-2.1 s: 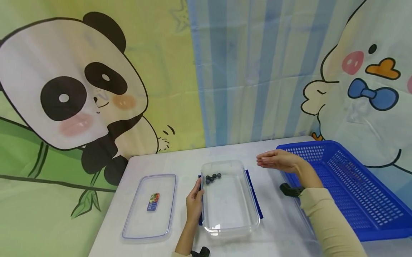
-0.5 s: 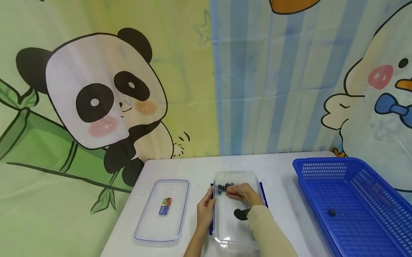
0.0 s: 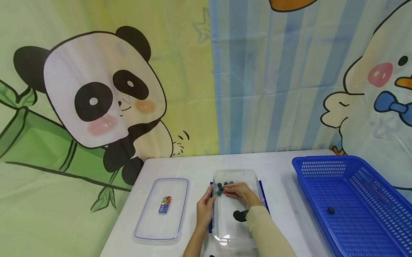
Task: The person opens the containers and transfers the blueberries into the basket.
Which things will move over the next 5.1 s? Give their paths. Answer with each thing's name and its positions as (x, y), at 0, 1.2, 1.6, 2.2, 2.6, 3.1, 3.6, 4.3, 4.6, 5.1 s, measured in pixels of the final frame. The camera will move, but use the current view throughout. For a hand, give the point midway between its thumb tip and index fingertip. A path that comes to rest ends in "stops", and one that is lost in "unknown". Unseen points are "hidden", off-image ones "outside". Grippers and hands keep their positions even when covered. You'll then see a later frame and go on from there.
blueberry: (222, 188) (221, 189) (240, 170) (325, 184) (338, 201) (320, 199) hidden hidden hidden hidden
right hand: (224, 189) (220, 187) (241, 170) (328, 184) (345, 201) (340, 187) (272, 174) (218, 198) (218, 201) (220, 204)

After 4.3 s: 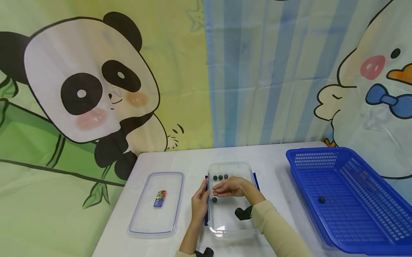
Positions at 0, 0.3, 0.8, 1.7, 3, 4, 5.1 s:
blueberry: (214, 200) (214, 200) (214, 200) (219, 191) (331, 184) hidden hidden
right hand: (213, 191) (213, 195) (215, 197) (217, 188) (335, 185) (300, 163) (224, 172)

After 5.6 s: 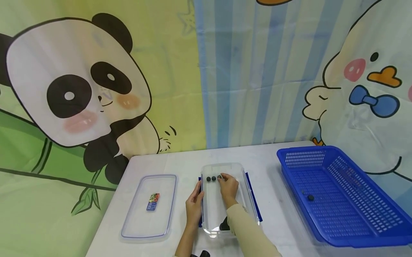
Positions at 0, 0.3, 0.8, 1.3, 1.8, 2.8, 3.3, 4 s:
blueberry: (220, 178) (220, 177) (217, 178) (218, 177) (215, 167) (307, 169) (320, 182) (321, 190)
right hand: (218, 177) (218, 178) (216, 179) (217, 178) (214, 167) (307, 171) (320, 184) (313, 171)

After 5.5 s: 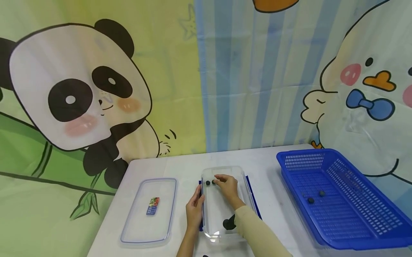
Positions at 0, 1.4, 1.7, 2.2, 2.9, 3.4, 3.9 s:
blueberry: (214, 182) (213, 181) (209, 174) (232, 153) (317, 173) (319, 183) (314, 191)
right hand: (212, 178) (210, 182) (207, 174) (234, 154) (316, 174) (320, 185) (319, 184)

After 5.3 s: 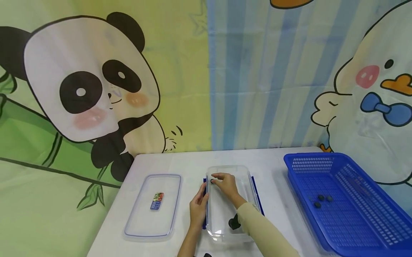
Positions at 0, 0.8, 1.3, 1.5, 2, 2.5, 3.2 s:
blueberry: (212, 181) (212, 183) (212, 177) (214, 173) (244, 164) (300, 167) (331, 188)
right hand: (210, 178) (210, 184) (210, 179) (212, 174) (242, 165) (299, 168) (330, 189)

